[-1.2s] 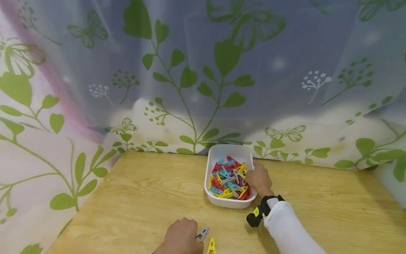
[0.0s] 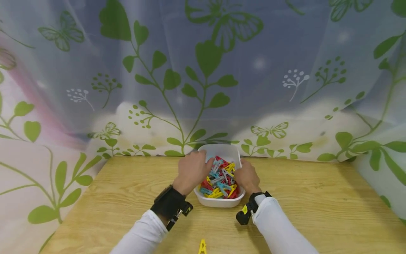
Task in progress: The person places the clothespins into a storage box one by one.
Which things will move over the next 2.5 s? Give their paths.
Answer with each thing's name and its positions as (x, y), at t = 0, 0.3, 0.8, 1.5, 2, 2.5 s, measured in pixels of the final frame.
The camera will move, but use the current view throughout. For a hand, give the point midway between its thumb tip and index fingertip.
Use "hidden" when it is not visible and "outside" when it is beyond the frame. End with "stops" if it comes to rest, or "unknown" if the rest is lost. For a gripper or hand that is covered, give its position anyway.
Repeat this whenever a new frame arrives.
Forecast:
yellow clothespin: (202, 248) (202, 248) (202, 248) (201, 249) (199, 229) hidden
left hand: (208, 161) (204, 166) (201, 224) (197, 253) (195, 229) unknown

